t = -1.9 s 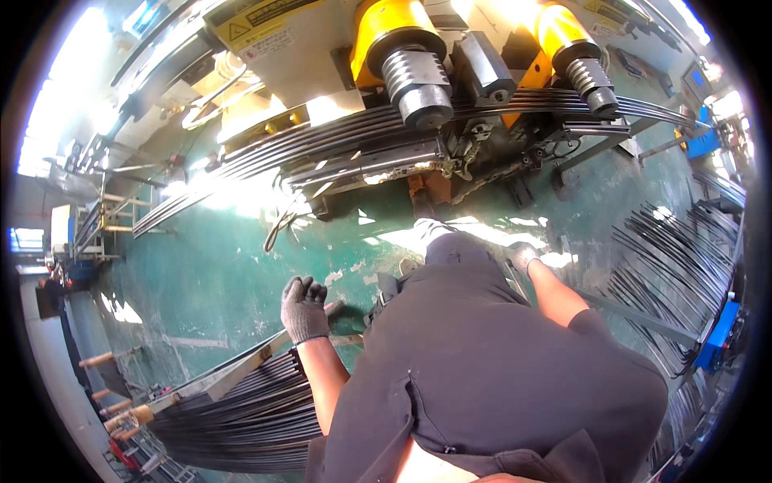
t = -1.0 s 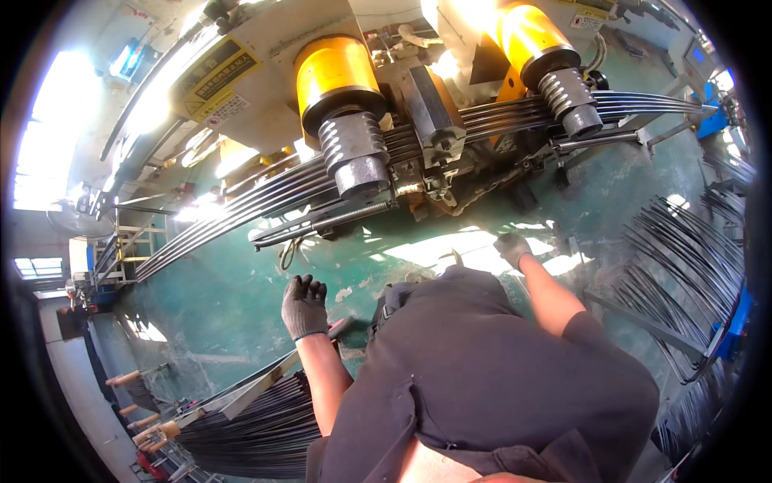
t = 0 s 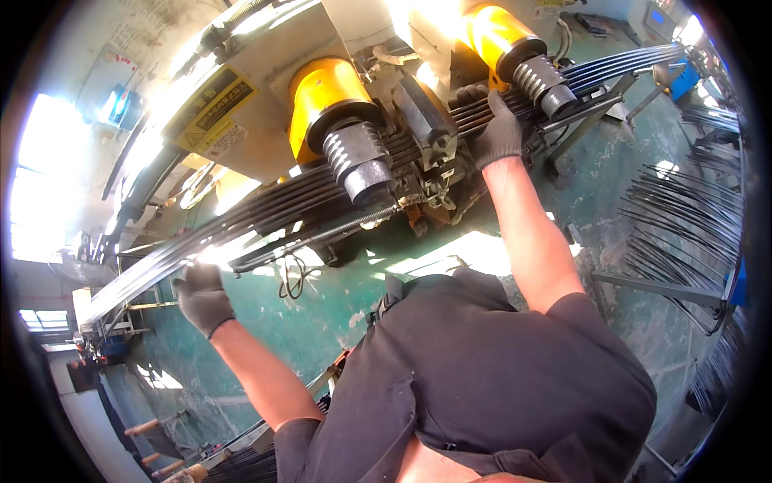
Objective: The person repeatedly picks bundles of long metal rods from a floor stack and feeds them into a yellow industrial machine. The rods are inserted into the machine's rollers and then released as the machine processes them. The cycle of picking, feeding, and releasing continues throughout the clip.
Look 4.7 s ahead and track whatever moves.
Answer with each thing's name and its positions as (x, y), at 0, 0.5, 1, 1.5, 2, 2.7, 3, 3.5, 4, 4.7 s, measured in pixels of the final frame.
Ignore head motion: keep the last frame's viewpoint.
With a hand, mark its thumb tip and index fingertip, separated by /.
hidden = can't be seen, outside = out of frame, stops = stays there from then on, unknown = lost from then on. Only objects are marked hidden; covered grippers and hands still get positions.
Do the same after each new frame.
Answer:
bundle of black metal rods: (405, 147) (411, 145) (412, 145) (412, 144) (411, 145) (411, 146) (426, 153) (445, 140) (457, 134) (604, 292)
left hand: (172, 277)/(187, 256) (102, 176)/(100, 155) outside outside outside outside (187, 16)/(184, 0) (172, 32)/(178, 18) (156, 40)/(166, 24) (276, 369)/(279, 333)
right hand: (496, 91)/(484, 91) (489, 91)/(480, 89) (489, 91)/(480, 89) (485, 93)/(480, 88) (486, 92)/(477, 88) (483, 94)/(476, 91) (477, 111)/(473, 108) (476, 114)/(470, 111) (474, 113)/(468, 110) (604, 241)/(598, 242)

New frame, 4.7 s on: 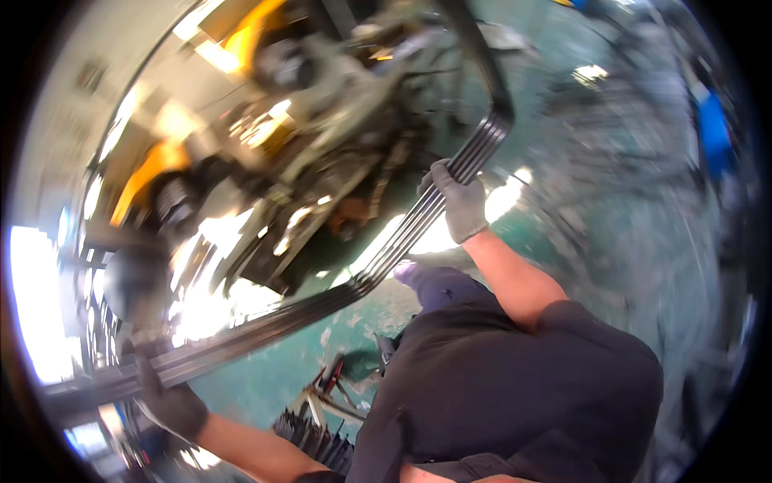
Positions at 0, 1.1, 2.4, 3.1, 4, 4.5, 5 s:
bundle of black metal rods: (417, 222) (685, 156) hidden hidden hidden hidden hidden
bundle of black metal rods: hidden hidden hidden outside outside (340, 464) (296, 385)
left hand: (142, 354)/(143, 332) (533, 289)/(522, 283) (413, 479)/(408, 474) outside/(387, 479) (330, 472)/(330, 462) (321, 466)/(324, 464) (244, 426)/(243, 421)
right hand: (442, 165)/(438, 170) (688, 145)/(692, 144) (326, 449)/(292, 436) (329, 467)/(329, 458) (410, 405)/(407, 385) (439, 328)/(447, 327) (417, 216)/(400, 214)

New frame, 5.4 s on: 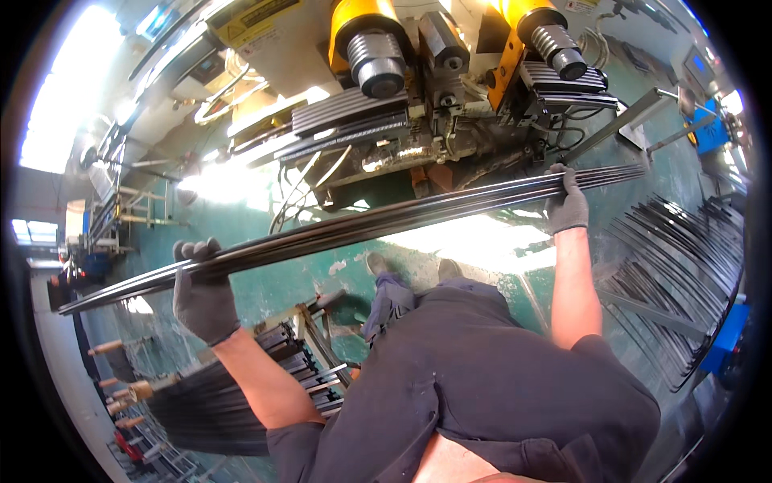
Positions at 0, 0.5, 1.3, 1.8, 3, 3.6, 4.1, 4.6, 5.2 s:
bundle of black metal rods: (386, 220) (397, 119) (367, 106) (363, 107) (180, 129) (207, 116) (336, 88) (362, 91) (362, 91)
left hand: (178, 273)/(181, 245) (220, 182)/(226, 170) (241, 145)/(248, 139) (223, 158)/(230, 150) (152, 218)/(155, 211) (155, 211)/(155, 206) (149, 224)/(160, 212) (308, 220)/(307, 214) (287, 186)/(297, 184)
right hand: (571, 170)/(562, 168) (495, 95)/(492, 96) (494, 71)/(488, 75) (490, 99)/(494, 93) (471, 234)/(481, 231) (481, 204)/(474, 211) (456, 200)/(456, 211) (469, 183)/(476, 191) (482, 221)/(482, 230)

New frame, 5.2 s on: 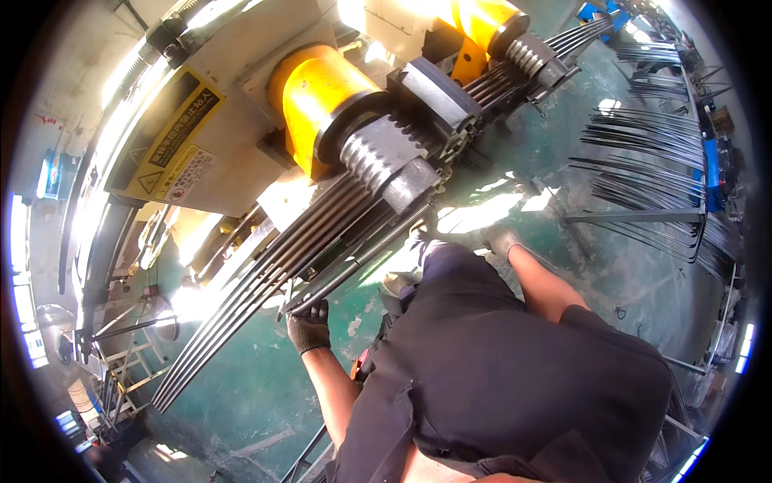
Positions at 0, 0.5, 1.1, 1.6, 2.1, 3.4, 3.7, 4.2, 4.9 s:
bundle of black metal rods: (362, 191) (362, 191) (443, 137) (459, 135) (463, 135) (468, 131) (478, 133) stops
left hand: (291, 302)/(299, 294) (214, 342)/(221, 322) (52, 327)/(56, 287) unknown
right hand: (485, 233)/(488, 240) (505, 106)/(487, 98) (477, 71)/(465, 70) (475, 71)/(464, 70) (471, 69)/(463, 74) (465, 74)/(453, 73) (460, 88)/(450, 89) (457, 90)/(446, 95) (450, 90)/(441, 94)

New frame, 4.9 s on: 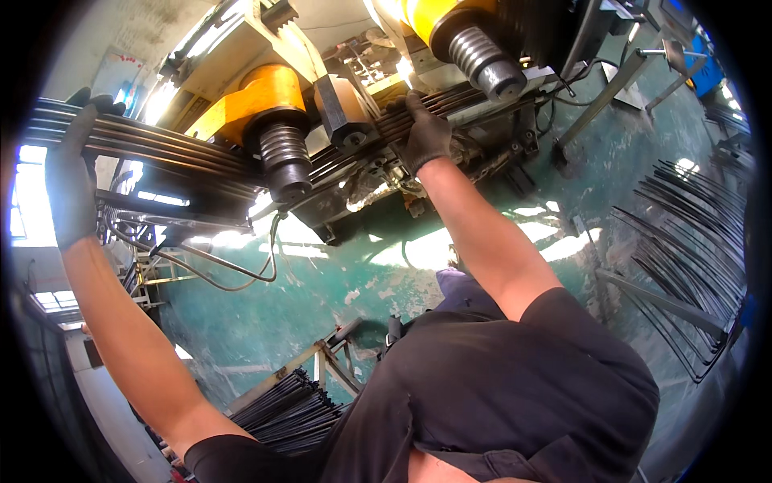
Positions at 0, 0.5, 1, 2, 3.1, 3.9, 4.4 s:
bundle of black metal rods: (368, 139) (537, 279) (684, 379) hidden hidden hidden hidden
left hand: (90, 112)/(103, 96) (157, 361)/(155, 328) (509, 317)/(517, 304) (603, 324)/(595, 317) (400, 447)/(398, 440) (351, 461)/(350, 456) (356, 464)/(355, 458)
right hand: (413, 96)/(404, 99) (544, 221)/(535, 224) (710, 350)/(704, 351) unknown

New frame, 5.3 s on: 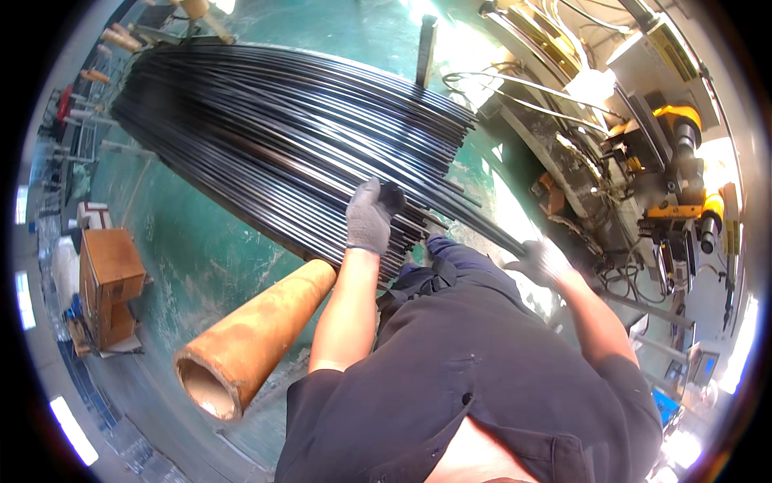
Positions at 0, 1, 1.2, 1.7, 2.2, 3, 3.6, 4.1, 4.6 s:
bundle of black metal rods: (344, 157) (602, 199) (631, 195) (666, 171) (653, 158) (638, 135) (646, 137) (645, 151) (639, 140)
left hand: (372, 180)/(383, 178) (587, 96)/(588, 95) (645, 129)/(642, 125) (601, 21)/(607, 29) (580, 59)/(583, 60) (566, 27)/(568, 31) (580, 35)/(583, 39) (583, 38)/(592, 48) outside
right hand: (507, 268)/(527, 260) (632, 293)/(631, 282) (637, 263)/(638, 257) (679, 263)/(678, 257) (686, 215)/(685, 209) (672, 206)/(670, 203) (686, 226)/(682, 222) (663, 224)/(667, 225) (611, 238)/(615, 243)

